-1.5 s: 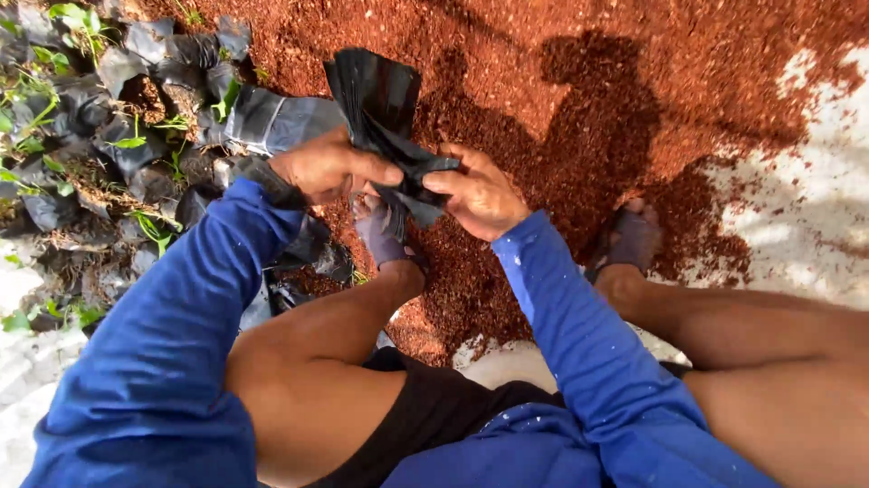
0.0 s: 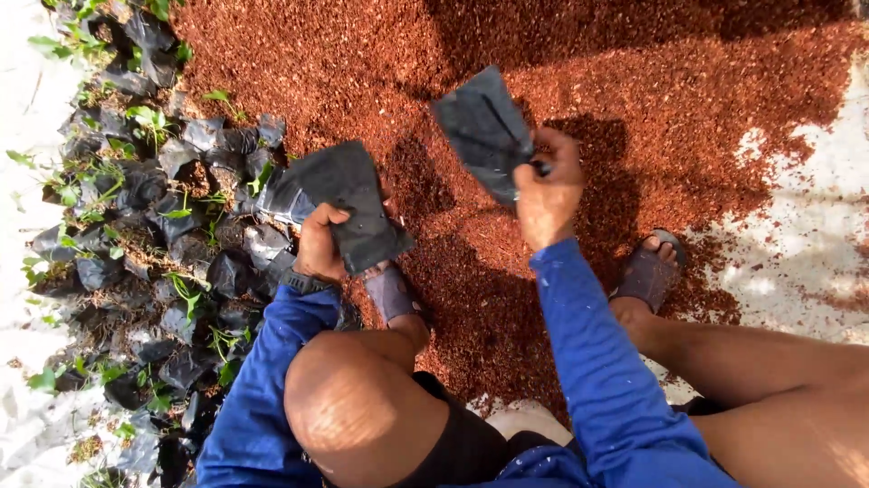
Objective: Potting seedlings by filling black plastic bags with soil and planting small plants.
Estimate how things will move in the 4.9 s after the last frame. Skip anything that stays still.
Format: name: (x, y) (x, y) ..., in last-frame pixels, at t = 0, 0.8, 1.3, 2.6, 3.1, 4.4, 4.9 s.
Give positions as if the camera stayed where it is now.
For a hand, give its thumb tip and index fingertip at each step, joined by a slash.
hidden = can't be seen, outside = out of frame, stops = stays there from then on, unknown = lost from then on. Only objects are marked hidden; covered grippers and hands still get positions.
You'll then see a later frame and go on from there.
bunch of black plastic bags: (350, 203) (381, 217) (408, 225) (394, 222) (412, 222) (439, 204) (382, 201)
left hand: (344, 209)/(360, 197) (363, 193)/(397, 216) (414, 252)/(417, 251) (406, 220)/(379, 233) (417, 202)/(397, 217) (435, 191)/(420, 183) (374, 192)/(374, 147)
right hand: (517, 163)/(529, 138) (390, 249)/(400, 249) (406, 237)/(428, 238) (405, 244)/(406, 240) (420, 232)/(414, 237) (455, 198)/(454, 196) (498, 183)/(515, 187)

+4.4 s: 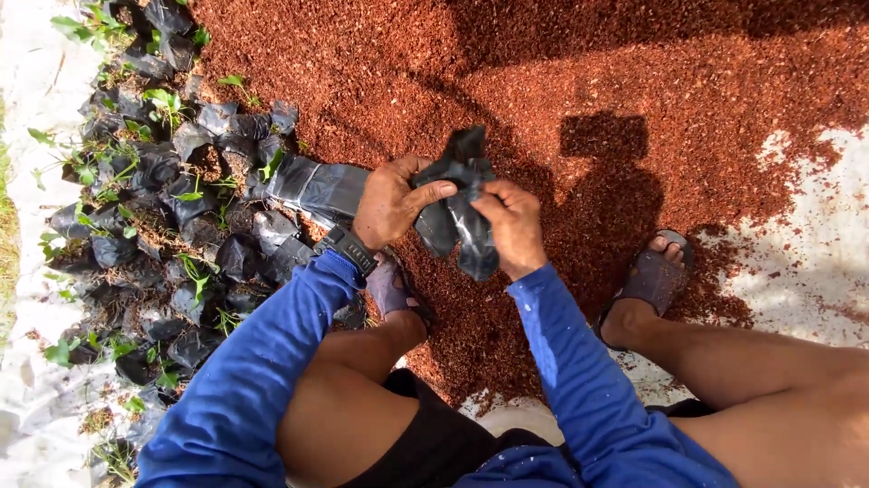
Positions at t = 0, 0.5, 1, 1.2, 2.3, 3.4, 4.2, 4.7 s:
bunch of black plastic bags: (455, 201) (398, 195) (448, 228) (471, 179) (418, 219) (431, 207) (482, 180) (446, 212)
left hand: (451, 187)/(437, 179) (390, 186)/(394, 141) (442, 207)/(424, 233) (395, 184)/(378, 214) (424, 189)/(415, 158) (417, 183)/(426, 153) (416, 179)/(422, 155) (440, 189)/(445, 170)
right hand: (471, 195)/(470, 194) (516, 182)/(533, 187) (458, 221)/(473, 220) (573, 176)/(590, 188) (428, 202)/(413, 202) (531, 169)/(515, 154) (567, 158)/(554, 171) (452, 202)/(444, 219)

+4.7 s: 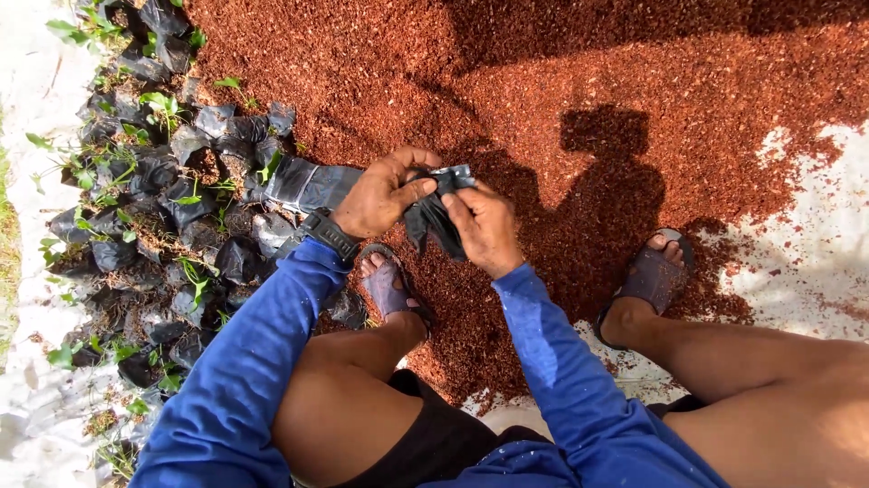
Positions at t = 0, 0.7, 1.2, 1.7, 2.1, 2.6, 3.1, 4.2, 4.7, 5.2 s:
bunch of black plastic bags: (439, 207) (442, 221) (453, 198) (455, 186) (461, 180) (499, 163) (354, 192) (350, 191) (337, 185) (311, 153)
black plastic planting bag: hidden hidden hidden hidden hidden hidden hidden (385, 233) (368, 166) (388, 205)
left hand: (433, 185)/(437, 165) (446, 209)/(450, 150) (421, 185)/(430, 175) (431, 189)/(436, 186) (403, 178)/(414, 181) (383, 174)/(390, 195) (356, 201)/(354, 183) (333, 207)/(316, 207) (330, 197)/(292, 184) (362, 198)/(359, 181)
right hand: (444, 197)/(437, 215) (454, 199)/(445, 204) (485, 183)/(477, 184) (496, 178)/(487, 177) (527, 168)/(518, 170) (469, 165)/(471, 167) (370, 208)/(357, 156) (411, 222)/(410, 224) (369, 158)/(383, 154) (390, 188)/(399, 190)

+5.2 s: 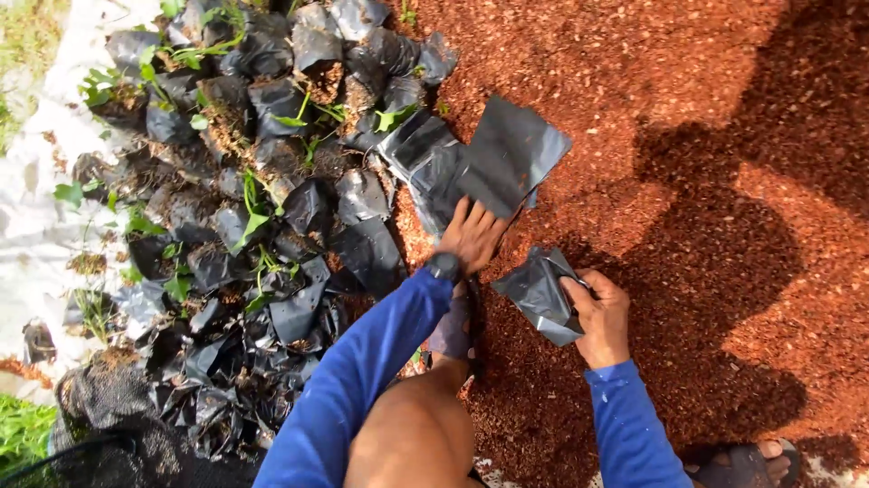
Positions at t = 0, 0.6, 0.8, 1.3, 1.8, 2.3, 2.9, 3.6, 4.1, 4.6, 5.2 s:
bunch of black plastic bags: (482, 165) (460, 173) stops
black plastic planting bag: (542, 293) (584, 312) (565, 317) (594, 339) (653, 437) (703, 445) (762, 449) (729, 466) (712, 417) (578, 316) (583, 339)
left hand: (497, 237)/(505, 217) (615, 327)/(592, 247) (543, 286)/(571, 243) (586, 331)/(565, 293) (586, 397)/(605, 360) outside outside outside (629, 427)/(652, 400) (537, 319)/(540, 295) (549, 328)/(549, 304)
right hand: (558, 277)/(565, 286) (613, 262)/(601, 277) (607, 286)/(606, 292) (612, 346)/(623, 341) (684, 444)/(742, 476) (658, 416)/(651, 399) (676, 416)/(672, 401) (699, 412)/(696, 396) (660, 384)/(656, 371) (712, 379)/(699, 355) (580, 388)/(606, 345)

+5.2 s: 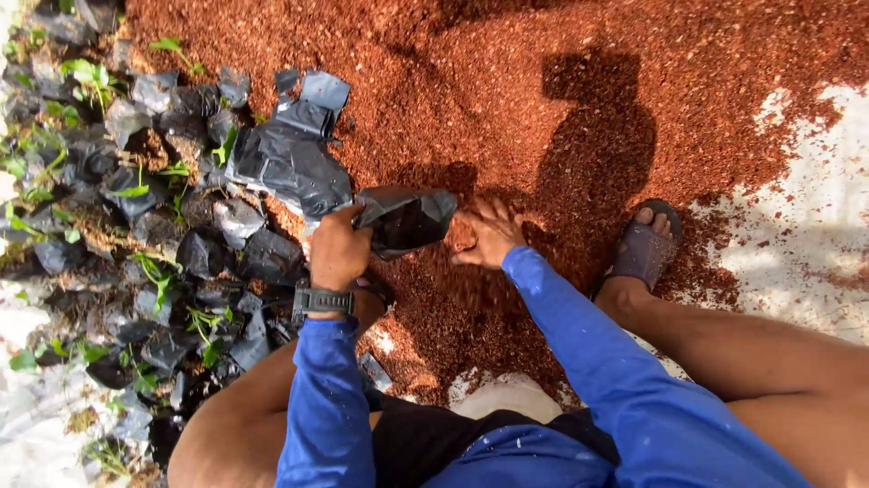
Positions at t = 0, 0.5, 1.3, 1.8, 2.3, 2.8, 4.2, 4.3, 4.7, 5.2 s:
black plastic planting bag: (406, 221) (415, 224) (448, 173) (451, 172) (452, 192) (524, 180) (491, 200) (481, 196) (461, 203) (484, 210)
left hand: (366, 230)/(365, 212) (368, 223)/(374, 193) (427, 206)/(401, 180) (423, 181)/(417, 169) (429, 184)/(425, 184) (491, 200)/(478, 186) (447, 217)/(438, 194) (435, 207)/(430, 200) (488, 222)/(502, 165) (452, 208)/(413, 159)
right hand: (449, 260)/(460, 215) (422, 191)/(439, 167) (480, 272)/(484, 240) (501, 182)/(496, 144) (442, 226)/(446, 196) (501, 214)/(504, 203) (469, 224)/(473, 228) (462, 226)/(463, 218) (547, 173)/(531, 164) (522, 248)/(549, 217)

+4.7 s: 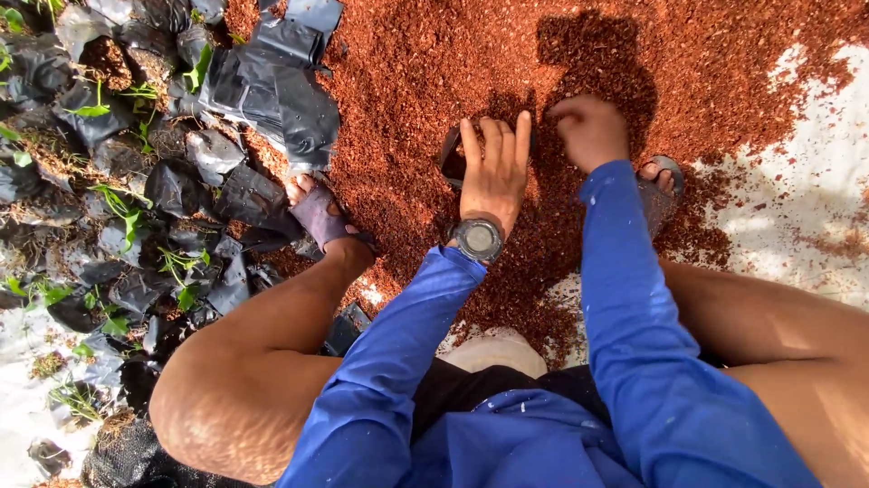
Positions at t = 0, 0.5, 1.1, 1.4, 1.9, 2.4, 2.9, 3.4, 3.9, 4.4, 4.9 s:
black plastic planting bag: (468, 156) (492, 165) (479, 164) (477, 159) (476, 161) (483, 145) (484, 145) (487, 140) (487, 152) (493, 149) (518, 151)
left hand: (497, 176)/(519, 114) (458, 162)/(421, 105) (454, 136)/(448, 134) (445, 126)/(441, 123) (453, 169)/(440, 159) (452, 159)/(443, 164) (457, 173)/(449, 169) (454, 172)/(445, 160) (459, 179)/(437, 159) (461, 154)/(453, 158) (500, 140)/(505, 144)
right hand: (565, 125)/(548, 115) (523, 209)/(551, 179) (495, 163)/(485, 131) (449, 200)/(469, 160) (475, 141)/(494, 118) (520, 163)/(519, 154) (476, 153)/(479, 153) (462, 167)/(466, 170) (473, 182)/(479, 188) (462, 180)/(468, 167) (528, 143)/(542, 131)

